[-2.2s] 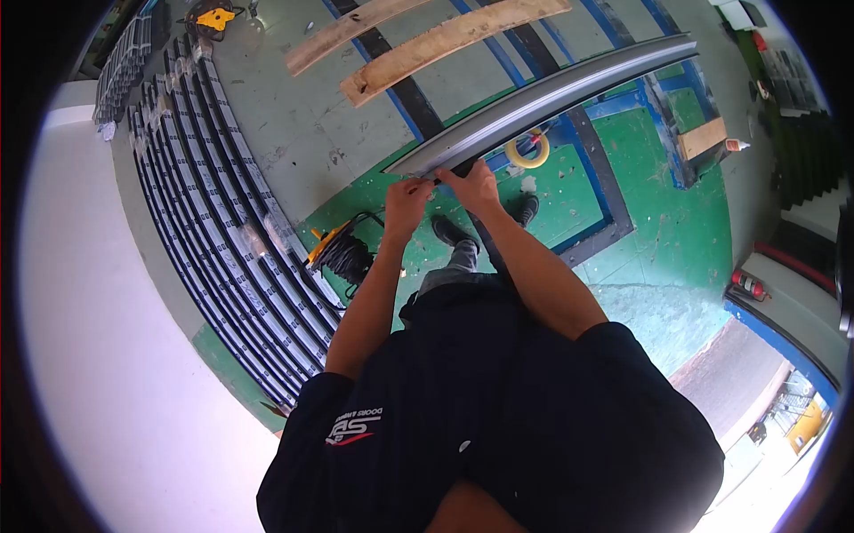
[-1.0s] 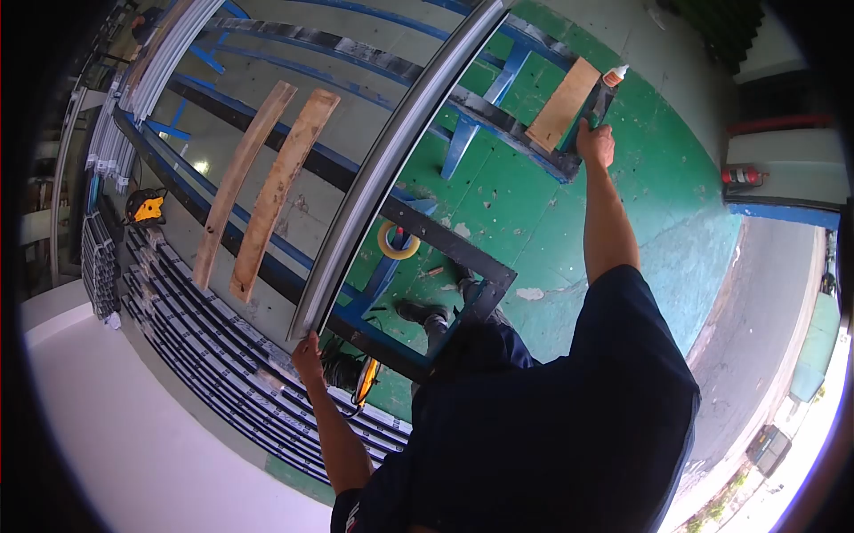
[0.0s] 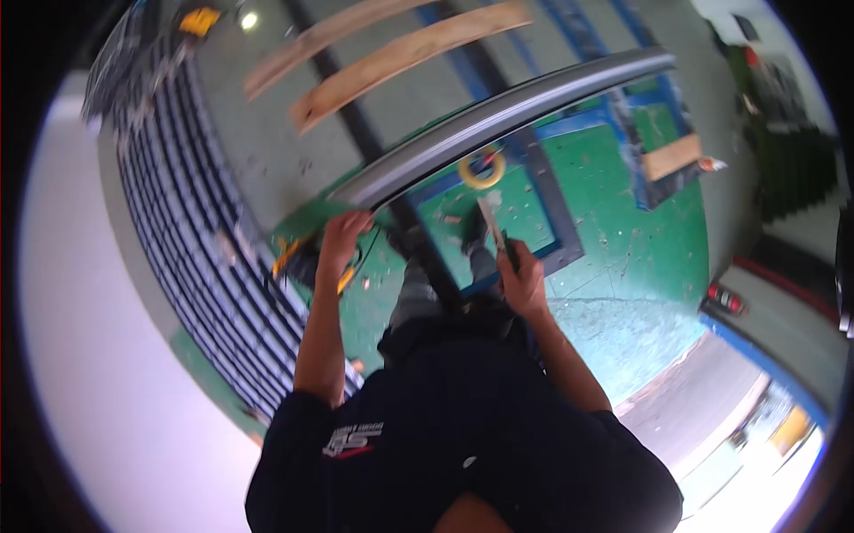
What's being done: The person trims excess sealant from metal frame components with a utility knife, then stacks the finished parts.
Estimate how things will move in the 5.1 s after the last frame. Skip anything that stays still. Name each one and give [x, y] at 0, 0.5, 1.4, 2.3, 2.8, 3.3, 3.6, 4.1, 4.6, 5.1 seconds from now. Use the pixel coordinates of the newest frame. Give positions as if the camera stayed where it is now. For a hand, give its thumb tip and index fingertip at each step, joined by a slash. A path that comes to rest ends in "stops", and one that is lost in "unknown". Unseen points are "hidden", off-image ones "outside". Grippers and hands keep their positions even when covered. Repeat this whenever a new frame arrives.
long grey aluminium frame profile: [504, 115] [458, 130] [452, 137] [497, 117] [540, 107] [565, 94] [561, 64] [547, 68] [548, 116] [581, 109]
green utility knife: [502, 240] [352, 224] [346, 226] [458, 305] [507, 318] [618, 297] [678, 273] [650, 268] [662, 211] [660, 89]
left hand: [365, 216]/[369, 218] [361, 216]/[366, 215] [362, 215]/[360, 215] [289, 269]/[274, 270] [448, 168]/[463, 122] [450, 166]/[463, 118] [435, 132]/[433, 110] [454, 107]/[428, 113] [452, 139]/[431, 128] [524, 122]/[503, 108]
right hand: [503, 257]/[505, 248] [400, 231]/[392, 208] [387, 230]/[383, 210] [466, 304]/[474, 293] [502, 319]/[510, 306] [588, 293]/[591, 283] [654, 275]/[656, 269] [638, 277]/[641, 266] [644, 224]/[650, 214] [616, 104]/[621, 94]

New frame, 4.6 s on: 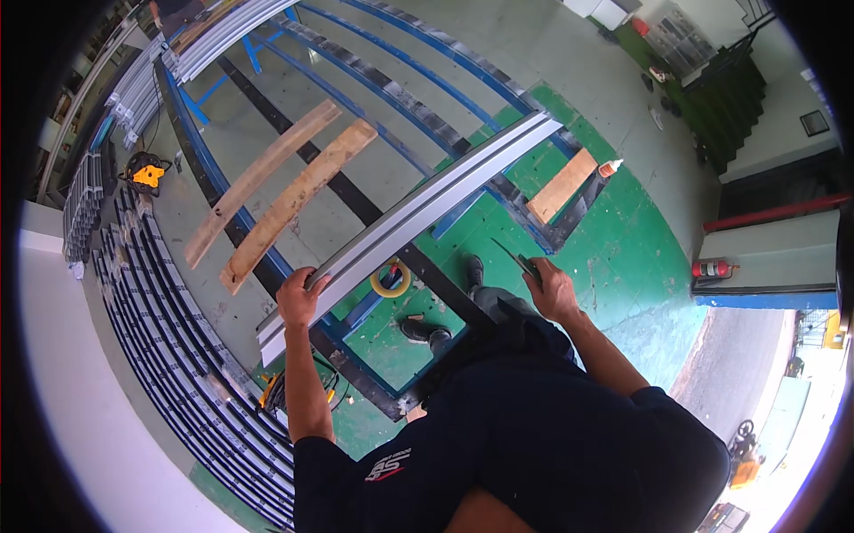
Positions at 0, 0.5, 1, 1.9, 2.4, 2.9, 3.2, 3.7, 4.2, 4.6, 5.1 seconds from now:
long grey aluminium frame profile: [407, 220] [439, 196] [408, 223] [376, 247] [361, 253] [357, 260] [357, 260] [357, 260] [341, 276] [352, 266] [347, 272]
green utility knife: [523, 264] [459, 176] [449, 173] [449, 171] [422, 171] [303, 209] [284, 182] [281, 188] [298, 234] [309, 239] [316, 242]
wide knotted wooden plank: [294, 200] [294, 200] [294, 200] [294, 200] [294, 200] [282, 211] [282, 207] [287, 203] [306, 247] [319, 252] [316, 259]
left hand: [328, 276]/[312, 272] [384, 237]/[367, 230] [362, 253]/[343, 246] [272, 328]/[245, 334] [396, 338]/[386, 337] [407, 389]/[399, 390] [426, 380]/[421, 381] [338, 315]/[340, 318] [322, 300]/[322, 298] [324, 295]/[325, 294] [328, 292]/[334, 309]
right hand: [527, 278]/[532, 265] [460, 178]/[463, 166] [459, 176]/[448, 166] [457, 177]/[450, 168] [422, 187]/[423, 172] [308, 206]/[288, 196] [292, 186]/[292, 180] [284, 196]/[279, 186] [303, 236]/[289, 236] [314, 249]/[307, 248] [317, 256]/[315, 251]

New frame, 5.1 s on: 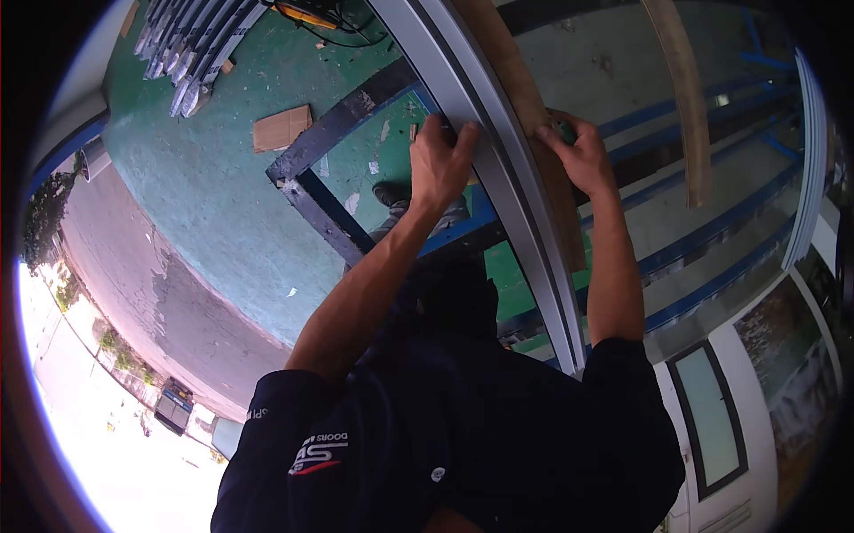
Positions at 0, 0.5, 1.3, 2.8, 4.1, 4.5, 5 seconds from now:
long grey aluminium frame profile: [496, 153] [506, 163] [520, 210] [480, 152] [483, 155] stops
green utility knife: [558, 128] [558, 122] [560, 120] outside [492, 4] [498, 7] [519, 12]
wide knotted wooden plank: [531, 113] [528, 111] [539, 158] [526, 101] stops
left hand: [474, 128]/[445, 117] [500, 76]/[450, 5] [488, 72]/outside [494, 95]/[449, 9] [486, 92]/[446, 14] [483, 85]/[447, 20] [487, 94]/[450, 27]
right hand: [538, 126]/[543, 113] [537, 127]/[543, 126] [541, 130]/[550, 133] [516, 16]/outside [518, 17]/outside [524, 21]/outside [538, 29]/outside

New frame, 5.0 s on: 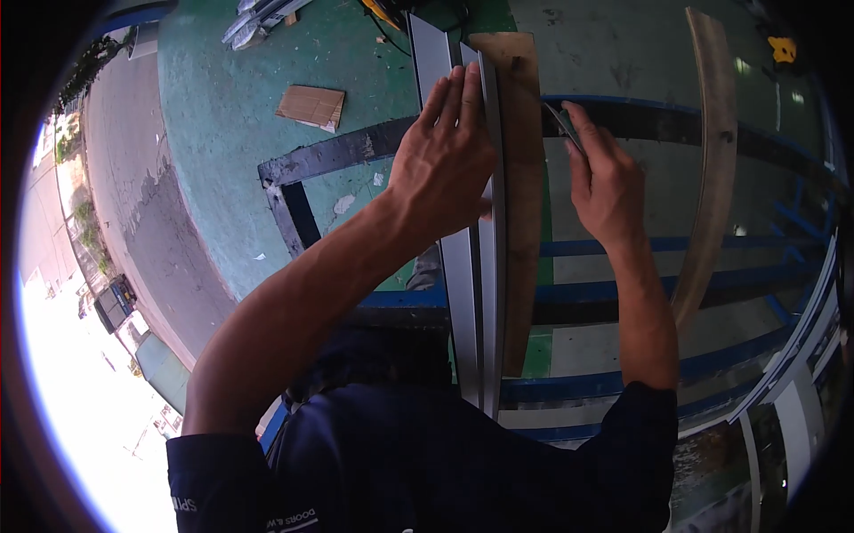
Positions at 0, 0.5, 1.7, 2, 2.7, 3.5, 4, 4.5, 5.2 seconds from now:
long grey aluminium frame profile: [471, 233] [478, 239] [521, 318] [521, 318] [521, 318] [478, 345] [475, 364] [485, 382] [496, 410]
green utility knife: [562, 121] [644, 274] [316, 441] [346, 447] [451, 490] [531, 367] [545, 396] [533, 466] [523, 460]
wide knotted wooden plank: [523, 197] [523, 197] [523, 197] [523, 197] [523, 197] [514, 235] [521, 297] [527, 435] [511, 443]
left hand: [486, 196]/[480, 108] [481, 210]/[479, 107] [363, 405]/[377, 402] [382, 434]/[391, 427] [403, 467]/[408, 458] [486, 461]/[456, 451] [497, 458]/[464, 439] [485, 456]/[476, 436] [496, 447]/[483, 438]
right hand: [573, 147]/[572, 105] [616, 292]/[637, 267] [313, 439]/[322, 444] [343, 447]/[349, 449] [449, 488]/[446, 486] [512, 374]/[523, 362] [524, 400]/[527, 396] [522, 467]/[523, 465] [513, 464]/[512, 461]

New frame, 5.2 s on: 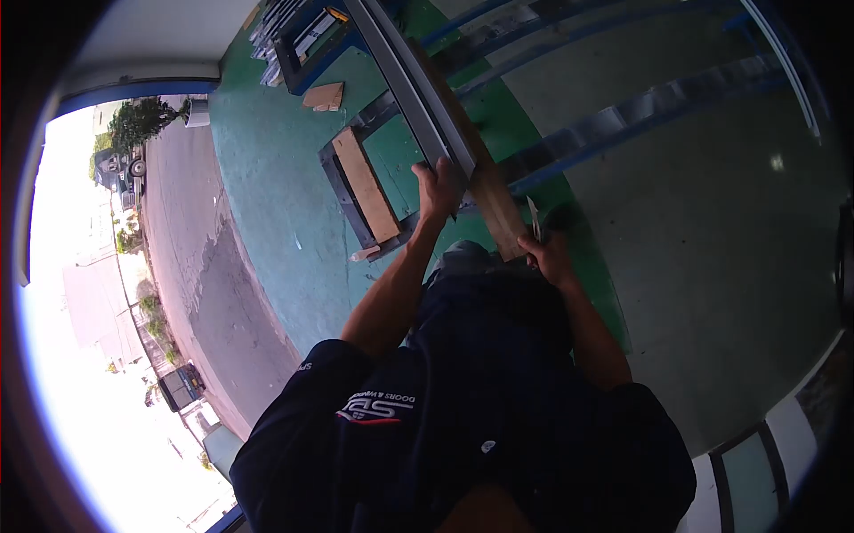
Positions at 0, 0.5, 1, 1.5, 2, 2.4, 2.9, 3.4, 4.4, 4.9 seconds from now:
long grey aluminium frame profile: [407, 77] [416, 94] [409, 99] [412, 98] [406, 106] [407, 108] [408, 109] [410, 107] [380, 85] [340, 69]
green utility knife: [538, 227] [532, 233] [537, 234] [545, 233] [476, 207] [468, 193] [467, 193] [471, 190] [478, 273] [512, 216]
wide knotted wooden plank: [474, 153] [477, 158] [478, 155] [479, 158] [472, 167] [472, 167] [472, 167] [472, 167] [472, 167] [452, 122]
left hand: [449, 158]/[434, 166] [438, 164]/[444, 156] [446, 167]/[424, 136] [458, 154]/[458, 149] [462, 154]/[461, 145] [462, 155]/[459, 149] [464, 159]/[459, 148] [463, 154]/[457, 148] [458, 158]/[461, 147] [445, 163]/[444, 157]
right hand: [522, 236]/[524, 245] [518, 239]/[525, 245] [521, 239]/[524, 237] [531, 232]/[542, 227] [468, 219]/[486, 205] [459, 208]/[477, 194] [458, 208]/[476, 196] [458, 217]/[478, 198] [468, 277]/[485, 273] [497, 232]/[527, 220]

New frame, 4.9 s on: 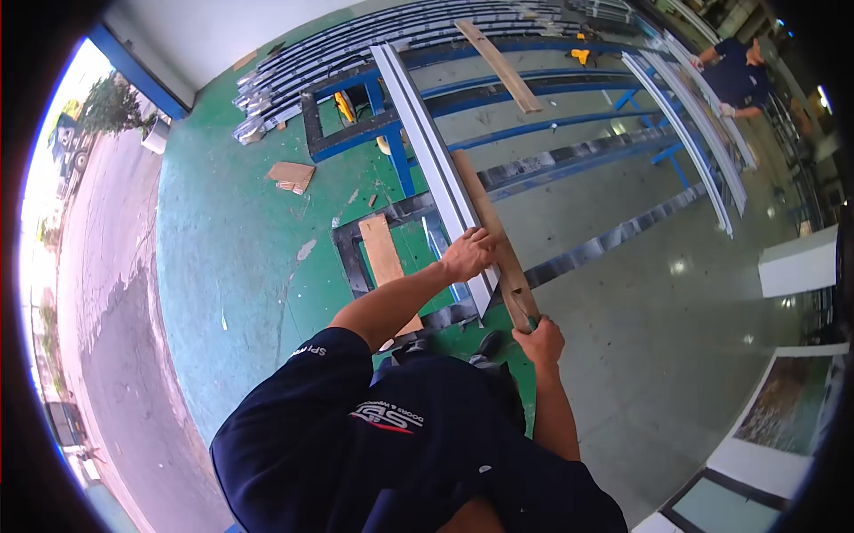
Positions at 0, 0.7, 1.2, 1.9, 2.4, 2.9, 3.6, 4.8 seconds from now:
long grey aluminium frame profile: [434, 160] [449, 166] [449, 166] [443, 164] [482, 184] [579, 168] [686, 140] [689, 131]
green utility knife: [528, 318] [571, 331] [472, 317] [552, 392] [640, 413] [681, 356] [724, 294] hidden
wide knotted wooden plank: [495, 237] [534, 253] [431, 248] stops
left hand: [486, 270]/[488, 265] [502, 266]/[507, 252] [436, 267]/[429, 253] [485, 217]/[431, 199] [470, 192]/[460, 208] [566, 188]/[566, 202] [683, 164]/[680, 177] [691, 155]/[682, 145]
right hand: [516, 332]/[539, 322] [552, 345]/[557, 338] [462, 335]/[488, 322] [543, 389]/[552, 392] [635, 416]/[636, 422] [679, 356]/[680, 362] [721, 294]/[722, 302] [717, 293]/[716, 301]

